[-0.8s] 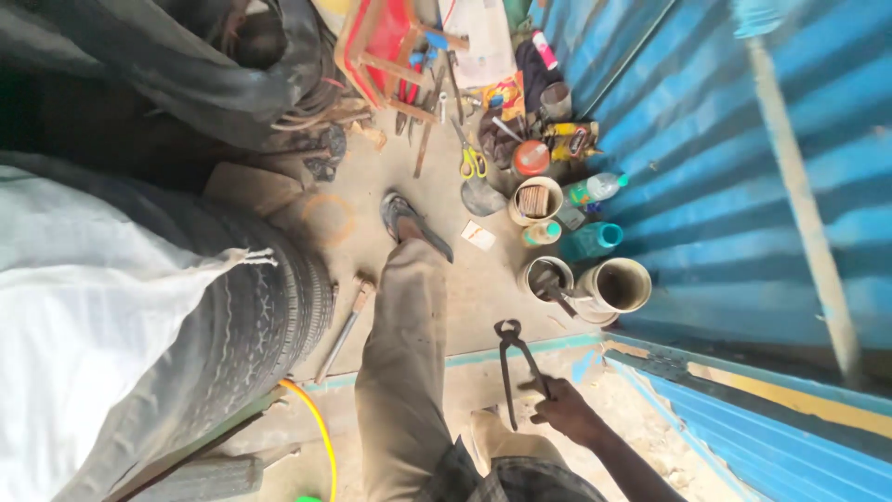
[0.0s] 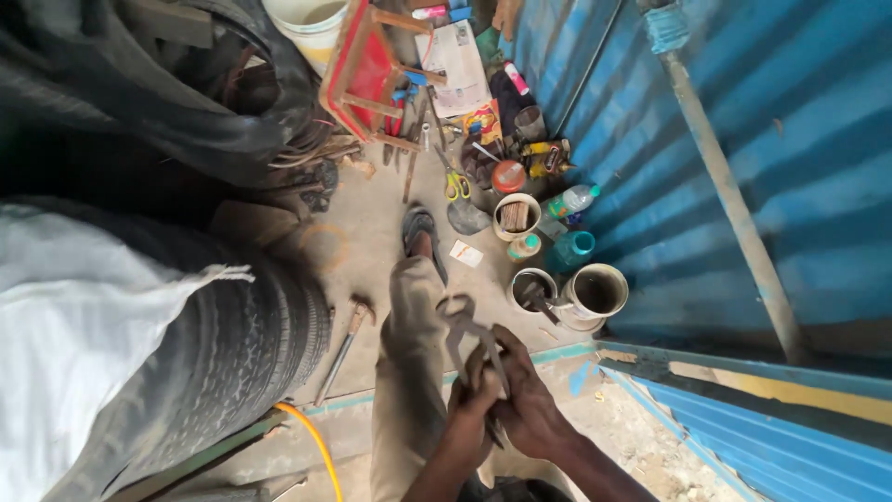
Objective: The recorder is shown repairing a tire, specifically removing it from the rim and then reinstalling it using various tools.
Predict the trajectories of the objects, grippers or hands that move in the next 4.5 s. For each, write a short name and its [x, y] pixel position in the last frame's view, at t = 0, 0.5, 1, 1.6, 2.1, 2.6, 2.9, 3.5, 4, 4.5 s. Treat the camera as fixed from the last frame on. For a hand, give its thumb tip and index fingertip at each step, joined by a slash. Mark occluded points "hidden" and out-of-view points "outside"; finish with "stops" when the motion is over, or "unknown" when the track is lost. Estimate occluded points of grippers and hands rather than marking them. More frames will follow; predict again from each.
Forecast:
dark metal pincers: [472, 349] [421, 224] [418, 201] [431, 225] outside outside outside outside outside outside
oil bottle in yellow wrapper: [546, 158] [546, 158] [559, 160] [572, 196] [541, 306] [455, 341] [328, 422] outside outside outside
left hand: [476, 378]/[483, 354] [442, 213]/[437, 204] [437, 185]/[431, 187] [444, 213]/[437, 210] outside outside outside outside outside outside
right hand: [493, 408]/[480, 366] [532, 214]/[539, 190] [545, 181]/[540, 157] [566, 193]/[572, 181] [539, 282]/[534, 286] [425, 343]/[435, 346] [305, 428]/[319, 427] outside outside outside

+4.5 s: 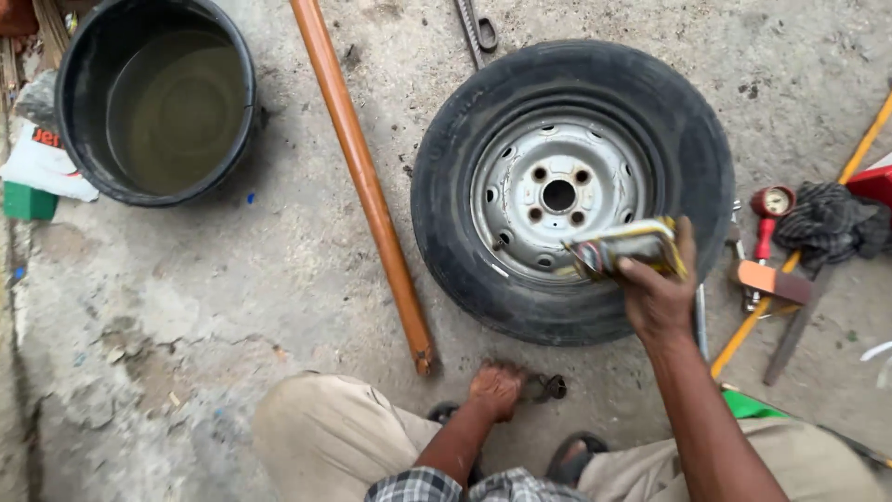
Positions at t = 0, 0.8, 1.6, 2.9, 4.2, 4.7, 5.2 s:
dark metal pincers: [537, 386] [517, 379] stops
oil bottle in yellow wrapper: [627, 250] [565, 275] [516, 264] [514, 257] [644, 284] outside outside
left hand: [507, 403]/[517, 377] [504, 255]/[500, 247] [492, 248]/[485, 239] [501, 252]/[484, 241] [465, 223]/[468, 210] [442, 201]/[440, 192] [487, 212]/[484, 193]
right hand: [628, 263]/[677, 215] [557, 278]/[611, 242] [521, 293]/[543, 265] [519, 288]/[534, 253] [668, 316]/[670, 278] outside outside

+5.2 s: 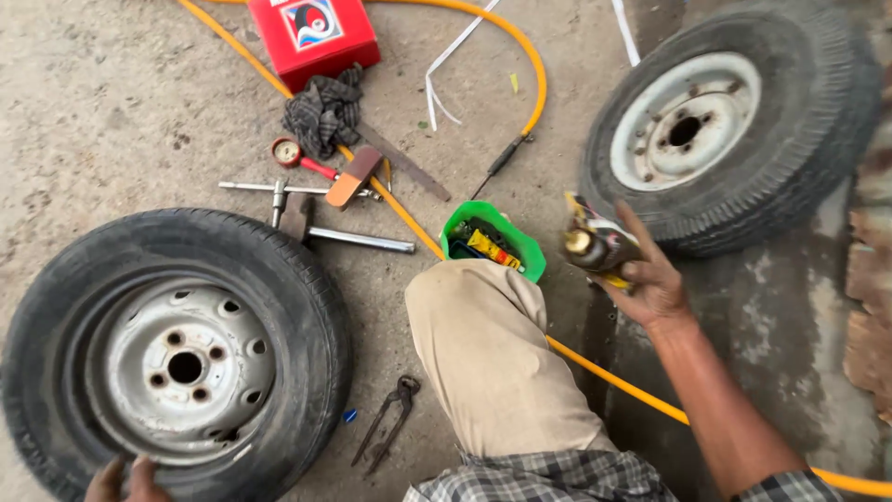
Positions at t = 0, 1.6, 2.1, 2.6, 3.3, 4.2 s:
black tire on silver steel rim: [178, 360] [178, 360] [178, 360] [178, 360] [238, 377] [114, 482]
oil bottle in yellow wrapper: [602, 244] [848, 199] hidden hidden hidden hidden
left hand: [156, 454]/[134, 452] [329, 365]/[296, 350] [232, 422]/[205, 422] [349, 433]/[274, 403] [342, 426]/[287, 417] outside
right hand: [631, 269]/[611, 209] [811, 207]/[872, 200] unknown

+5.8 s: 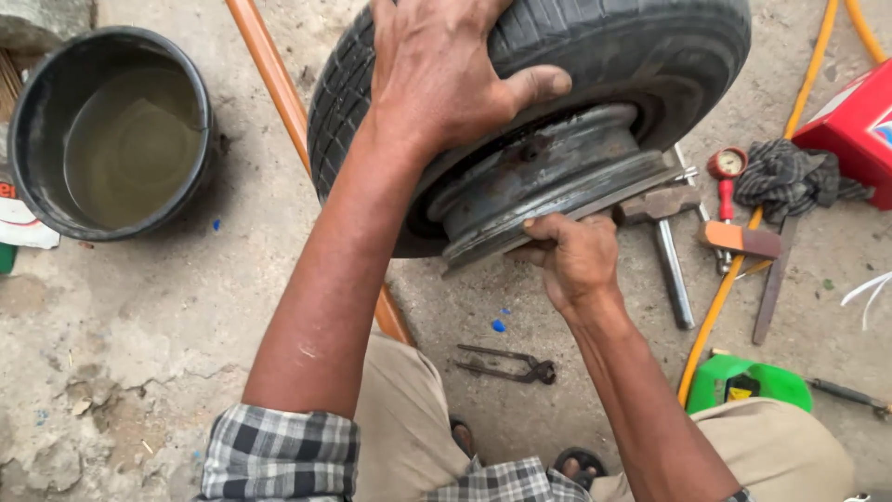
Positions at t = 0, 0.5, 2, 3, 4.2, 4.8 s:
black tire on silver steel rim: [530, 119] [573, 117] [526, 183] [574, 114] [597, 140] [597, 140]
dark metal pincers: [507, 364] [507, 364] [507, 367] [662, 326] [735, 69] [688, 69]
right hand: [533, 224]/[523, 213] [578, 225]/[566, 211] [534, 379]/[530, 367] [637, 336]/[627, 315] [711, 92]/[695, 80] [670, 93]/[659, 103]

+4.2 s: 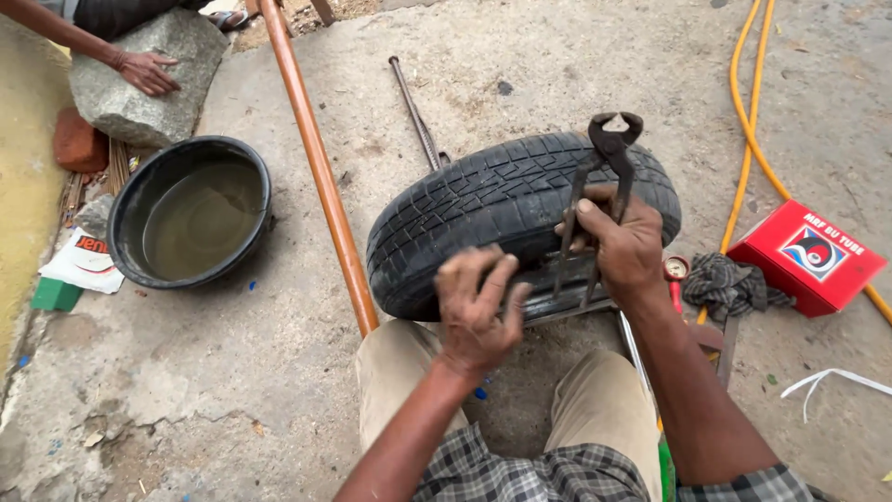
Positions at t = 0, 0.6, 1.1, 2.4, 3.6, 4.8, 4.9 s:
black tire on silver steel rim: [519, 223] [519, 223] [519, 223] [476, 219] [489, 218] [486, 221] [483, 215]
dark metal pincers: [596, 195] [568, 194] [561, 193] [541, 285] [550, 291] [544, 297] [544, 298]
left hand: [520, 287]/[515, 255] [543, 242]/[556, 263] [543, 235]/[552, 251] [525, 295]/[508, 265] [525, 304]/[527, 286] [515, 295]/[521, 274] [512, 298]/[516, 266]
right hand: [586, 206]/[579, 199] [560, 205]/[559, 210] [585, 220]/[579, 187] [559, 322]/[564, 289] [543, 354]/[538, 299] [541, 379]/[595, 317] [551, 381]/[598, 315]

